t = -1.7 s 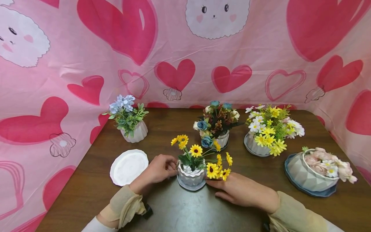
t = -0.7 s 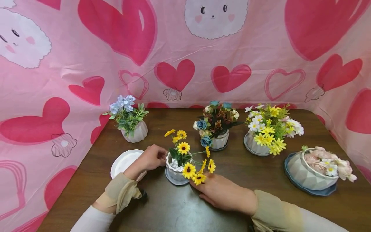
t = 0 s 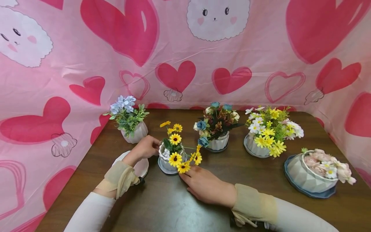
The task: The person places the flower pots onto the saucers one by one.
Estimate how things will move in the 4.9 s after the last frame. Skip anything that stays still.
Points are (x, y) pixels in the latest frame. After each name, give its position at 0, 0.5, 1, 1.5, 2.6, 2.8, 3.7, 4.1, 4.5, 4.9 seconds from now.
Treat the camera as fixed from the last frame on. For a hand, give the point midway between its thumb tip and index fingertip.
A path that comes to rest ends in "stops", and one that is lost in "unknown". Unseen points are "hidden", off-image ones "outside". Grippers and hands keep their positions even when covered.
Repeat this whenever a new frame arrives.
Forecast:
white pot of yellow sunflowers: (172, 155) (168, 148) (167, 142) (168, 138) stops
small blue-grey saucer: (170, 168) (167, 161) (166, 154) (167, 150) (169, 148) stops
left hand: (157, 152) (155, 145) (154, 141) (156, 138) (157, 135) (156, 137) (130, 150) (123, 142) (123, 133) (126, 131)
right hand: (183, 184) (178, 176) (176, 167) (177, 161) (179, 162) (177, 164) (159, 186) (150, 189) (143, 192) (146, 192)

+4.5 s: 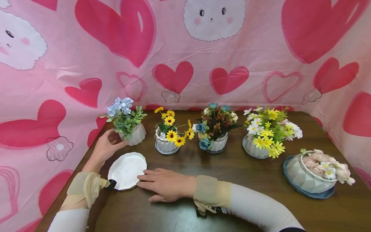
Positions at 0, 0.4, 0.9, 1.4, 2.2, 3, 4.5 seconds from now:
white saucer: (128, 171) (129, 172) (148, 175) (177, 176) (202, 179) stops
left hand: (120, 135) (123, 133) (123, 131) (125, 130) (131, 126) (131, 122) (128, 125)
right hand: (141, 195) (144, 195) (166, 196) (197, 198) (223, 200) stops

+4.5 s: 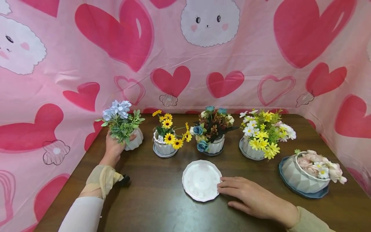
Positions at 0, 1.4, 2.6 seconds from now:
left hand: (126, 128) (121, 131) (122, 135)

